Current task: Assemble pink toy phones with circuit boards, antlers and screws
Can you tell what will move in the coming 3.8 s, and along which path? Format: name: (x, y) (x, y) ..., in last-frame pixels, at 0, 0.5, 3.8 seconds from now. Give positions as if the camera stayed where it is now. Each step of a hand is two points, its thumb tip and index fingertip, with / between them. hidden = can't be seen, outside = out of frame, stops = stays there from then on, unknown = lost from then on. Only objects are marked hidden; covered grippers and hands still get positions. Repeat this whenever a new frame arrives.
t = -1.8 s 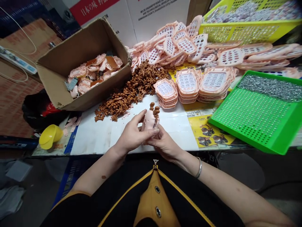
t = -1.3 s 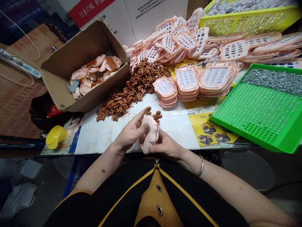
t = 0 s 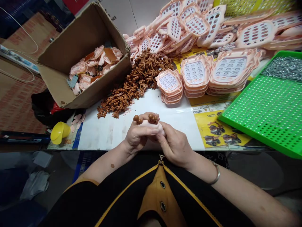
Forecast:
pink toy phone with antlers: (150, 127) (164, 126) (214, 144)
left hand: (159, 131)/(156, 117) (161, 128)/(159, 118) (230, 145)/(226, 135)
right hand: (157, 134)/(151, 125) (163, 133)/(162, 123) unknown

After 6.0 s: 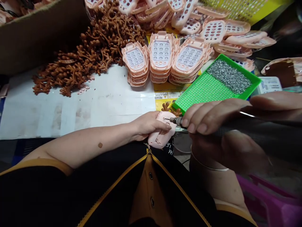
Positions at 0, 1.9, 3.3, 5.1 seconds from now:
pink toy phone with antlers: (162, 130) (160, 110) stops
electric screwdriver: (250, 131) (278, 152) outside hidden
left hand: (175, 131)/(175, 123) (165, 112)/(168, 104) (165, 112)/(168, 104) (166, 110)/(166, 107)
right hand: (221, 141)/(206, 141) (283, 160)/(243, 155) (286, 139)/(257, 142) unknown

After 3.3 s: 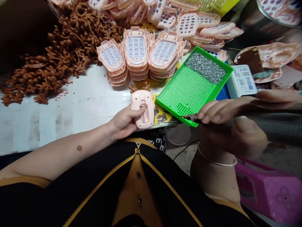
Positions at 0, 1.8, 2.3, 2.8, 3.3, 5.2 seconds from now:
pink toy phone with antlers: (143, 108) (143, 108) (144, 110) (105, 126) (56, 139) hidden
electric screwdriver: (260, 128) hidden (196, 152) (251, 176) stops
left hand: (148, 109)/(150, 101) (149, 108)/(148, 104) (150, 111)/(150, 105) (94, 141)/(120, 117) (23, 162)/(59, 131) outside

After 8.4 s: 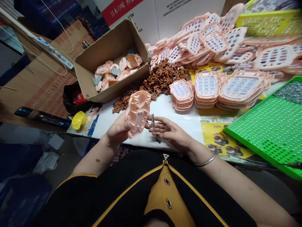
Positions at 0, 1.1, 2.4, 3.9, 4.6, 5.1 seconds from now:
pink phone back shell: (138, 113) (135, 122) (148, 132) (149, 134) (144, 132) (146, 136)
green and brown circuit board: (153, 124) (159, 124) (158, 130) (153, 140) (161, 137) (162, 129)
left hand: (131, 124)/(145, 112) (129, 148)/(139, 112) (139, 136)/(160, 132) (155, 135)/(159, 129) (145, 118)/(148, 119) (150, 123)/(153, 124)
right hand: (159, 136)/(153, 119) (162, 124)/(161, 126) (164, 132)/(156, 126) (153, 132)/(152, 126) (163, 148)/(159, 125) (166, 135)/(160, 125)

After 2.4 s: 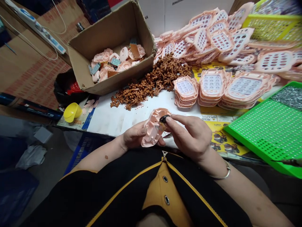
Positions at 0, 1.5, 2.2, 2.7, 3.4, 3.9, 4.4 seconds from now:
pink phone back shell: (154, 127) (154, 129) (147, 127) (149, 131) (148, 134) stops
green and brown circuit board: (164, 125) (158, 135) (164, 133) (168, 124) (163, 112) (157, 111) (157, 111)
left hand: (147, 130)/(165, 127) (161, 131)/(165, 124) (149, 113)/(152, 113) (154, 119)/(156, 119) (156, 128)/(158, 124) (155, 123)/(157, 123) (155, 125)/(158, 123)
right hand: (170, 128)/(163, 121) (158, 127)/(158, 121) (165, 144)/(162, 121) (172, 130)/(167, 120) (162, 102)/(167, 113) (154, 103)/(161, 112) (155, 105)/(161, 114)

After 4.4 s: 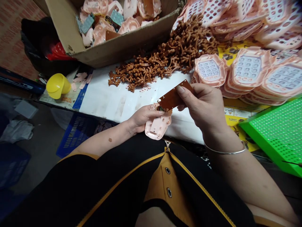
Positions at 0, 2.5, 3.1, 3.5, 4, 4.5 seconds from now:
pink phone back shell: (158, 124) (163, 124) (161, 121) (159, 116) stops
green and brown circuit board: (175, 96) (180, 95) (168, 107) (164, 114) (162, 114) (161, 114)
left hand: (167, 113)/(169, 111) (170, 117)/(172, 117) (162, 112)/(167, 107) (162, 108)/(167, 103) (161, 107)/(165, 102) (159, 106)/(164, 100)
right hand: (176, 87)/(178, 100) (181, 91)/(183, 80) (174, 113)/(170, 112) (166, 123)/(162, 122) (163, 124)/(159, 124) (162, 123)/(158, 123)

